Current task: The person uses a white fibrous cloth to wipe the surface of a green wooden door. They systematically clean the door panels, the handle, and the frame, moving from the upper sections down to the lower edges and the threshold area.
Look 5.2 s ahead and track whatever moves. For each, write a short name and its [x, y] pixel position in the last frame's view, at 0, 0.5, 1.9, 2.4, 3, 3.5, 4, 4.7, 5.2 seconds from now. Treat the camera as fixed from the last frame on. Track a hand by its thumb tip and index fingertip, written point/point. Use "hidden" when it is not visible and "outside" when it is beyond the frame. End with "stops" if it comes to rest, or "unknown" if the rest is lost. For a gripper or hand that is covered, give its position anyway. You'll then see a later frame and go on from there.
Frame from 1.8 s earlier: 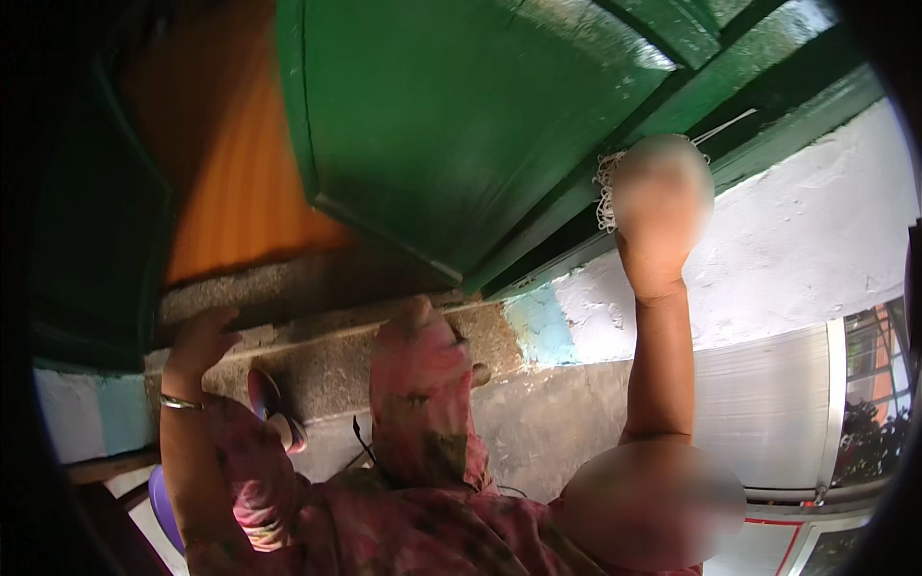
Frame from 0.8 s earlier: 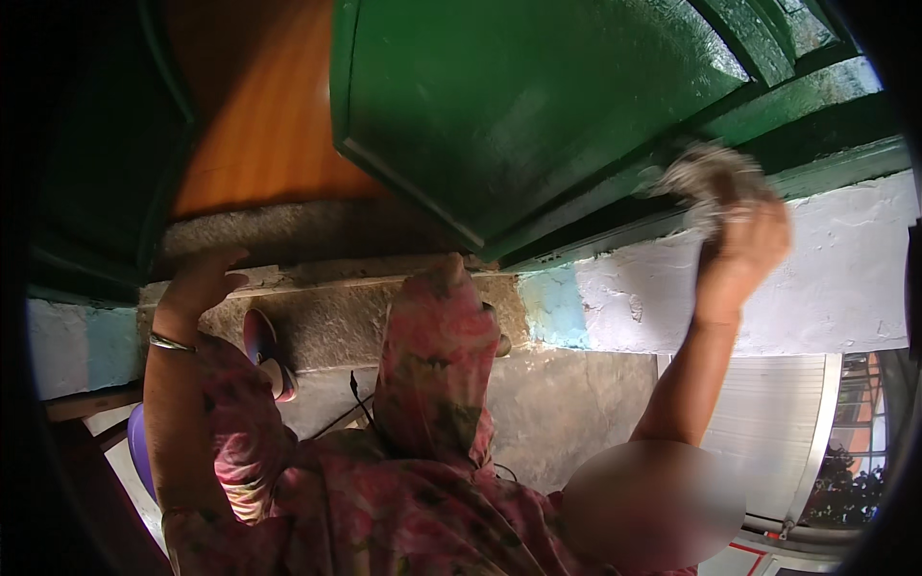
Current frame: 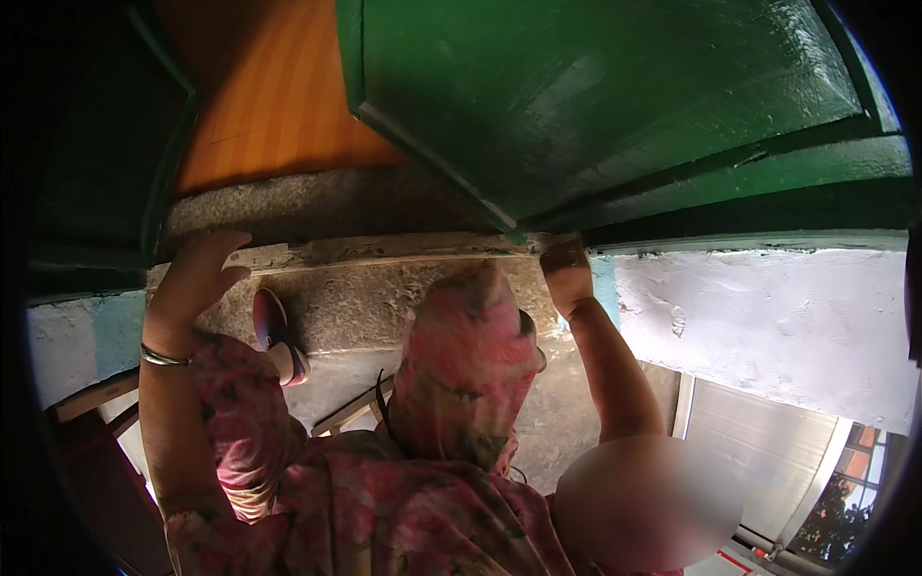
white fibrous cloth: [559, 245] [588, 236] [589, 214] [651, 149] [517, 221] [561, 211] [583, 235] [579, 195] [734, 118]
right hand: [552, 260]/[548, 246] [581, 252]/[576, 239] [592, 227]/[580, 210] [639, 187]/[629, 167] [508, 240]/[509, 234] [569, 232]/[576, 205] [585, 244]/[610, 212] [563, 222]/[563, 211] [727, 180]/[717, 111]

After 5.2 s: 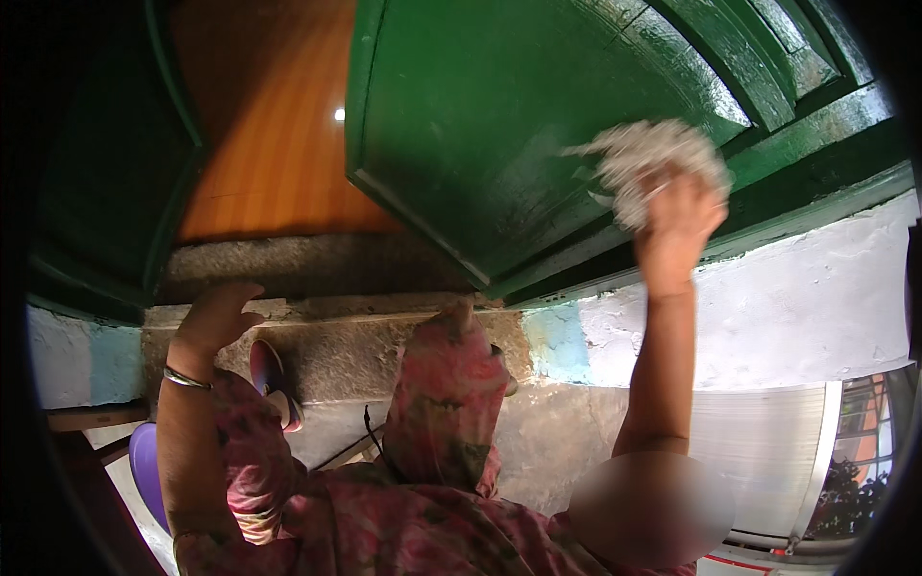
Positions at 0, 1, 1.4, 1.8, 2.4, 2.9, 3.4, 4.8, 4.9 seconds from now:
white fibrous cloth: [657, 167] [669, 74] [499, 161] [504, 152] [490, 191] [484, 223] [531, 242] [432, 164] [474, 124]
green wooden door: [526, 122] [527, 104] [558, 105] [554, 95] [534, 78] [534, 78] [518, 81] [423, 112] [425, 114]
left hand: [258, 324]/[258, 293] [264, 324]/[262, 293] [268, 326]/[268, 296] [263, 336]/[266, 304] [311, 161]/[329, 120] outside [367, 21]/[353, 22] [285, 108]/[260, 101] [288, 101]/[260, 92]
right hand: [658, 218]/[641, 166] [674, 117]/[664, 56] [498, 183]/[491, 171] [510, 168]/[496, 150] [526, 181]/[523, 171] [495, 219]/[505, 204] [573, 255]/[573, 222] [432, 180]/[420, 166] [471, 132]/[457, 109]

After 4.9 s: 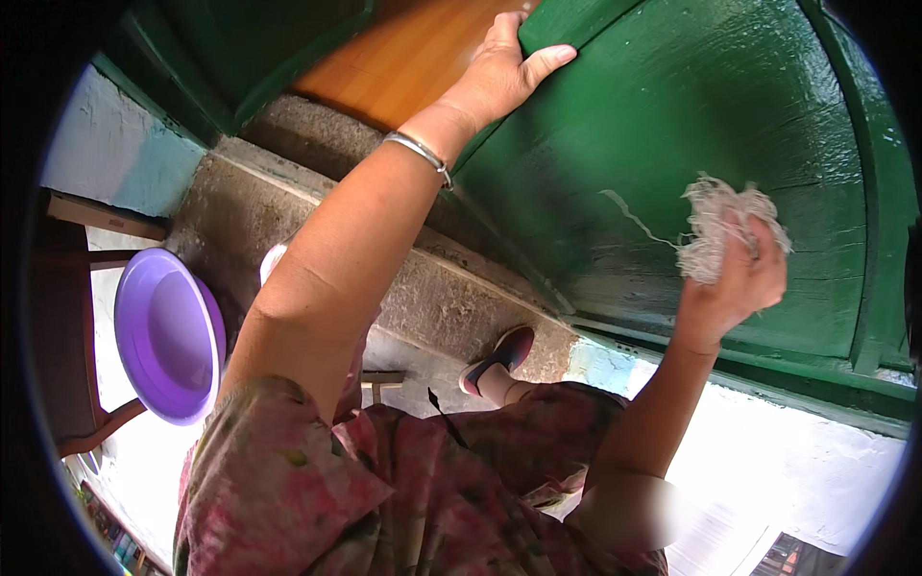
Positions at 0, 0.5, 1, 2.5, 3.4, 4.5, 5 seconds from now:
white fibrous cloth: [728, 228] [550, 242] [696, 198] [598, 254] [671, 196] [551, 167] [563, 134]
green wooden door: [699, 187] [696, 190] [693, 191] [682, 188] [679, 185] [663, 177] [666, 181]
left hand: [575, 57]/[523, 15] [571, 64]/[523, 23] [559, 56]/[532, 19] [564, 49]/[542, 26] [556, 55]/[529, 27] [546, 48]/[530, 33] [547, 46]/[539, 36]
right hand: [720, 229]/[724, 207] [536, 251]/[532, 241] [674, 196]/[686, 176] [587, 270]/[581, 252] [664, 211]/[663, 189] [541, 186]/[533, 166] [547, 152]/[540, 131]

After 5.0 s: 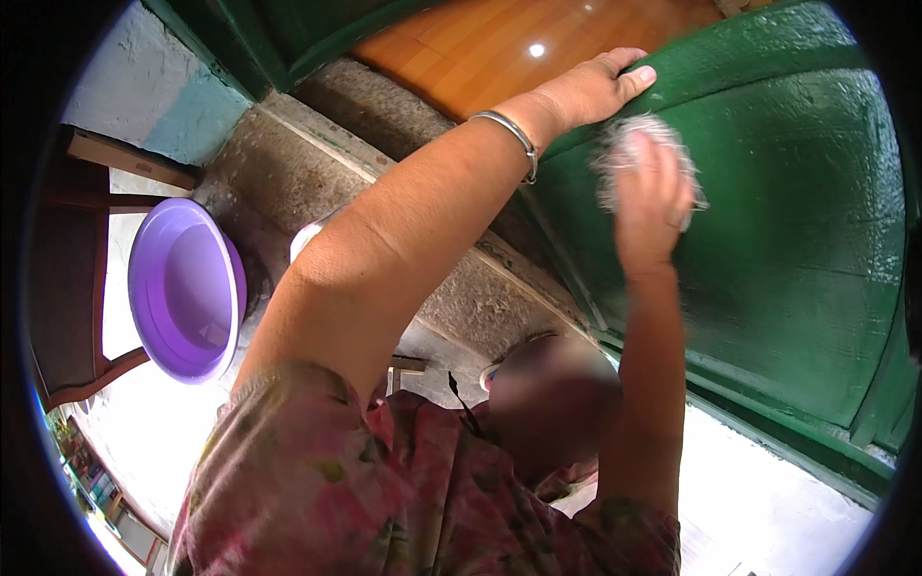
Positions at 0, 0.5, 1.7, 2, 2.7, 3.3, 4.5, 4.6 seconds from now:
white fibrous cloth: [645, 163] [555, 194] [603, 162] [737, 146] [566, 207] [718, 173] [574, 219] [575, 220]
green wooden door: [738, 238] [729, 224] [737, 223] [731, 216] [734, 220] [729, 218] [725, 225] [725, 225]
left hand: [654, 75]/[640, 58] [652, 79]/[637, 59] [647, 79]/[632, 63] [638, 79]/[616, 67] [634, 53]/[620, 72] [630, 56]/[621, 68] [635, 49]/[627, 69] [637, 50]/[627, 69]
right hand: [626, 177]/[623, 155] [529, 196]/[531, 185] [578, 173]/[580, 166] [717, 172]/[730, 143] [551, 220]/[552, 217] [706, 197]/[703, 168] [565, 227]/[563, 218] [565, 229]/[563, 220]

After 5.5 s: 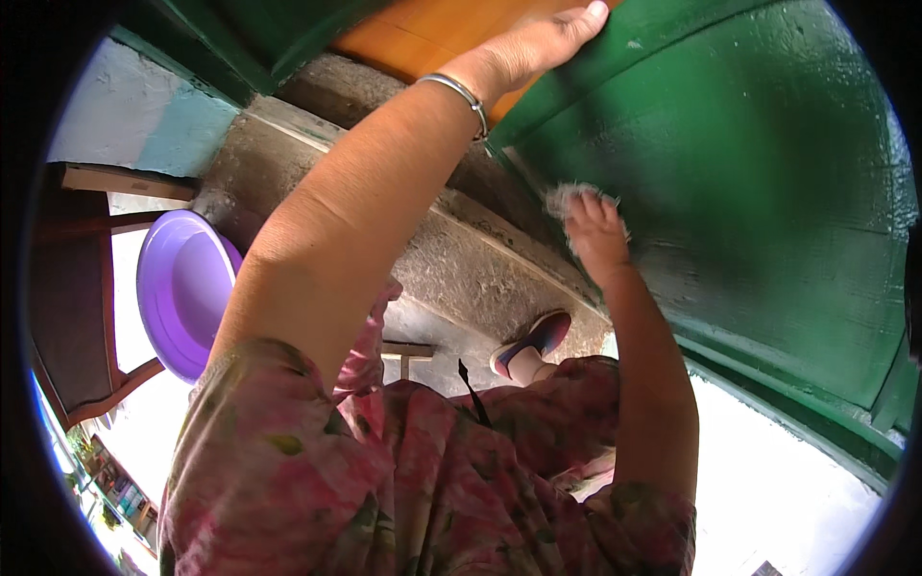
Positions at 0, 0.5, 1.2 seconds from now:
white fibrous cloth: [585, 212] [718, 126] [611, 93]
right hand: [577, 226]/[575, 216] [704, 158]/[690, 115] [589, 111]/[582, 89]

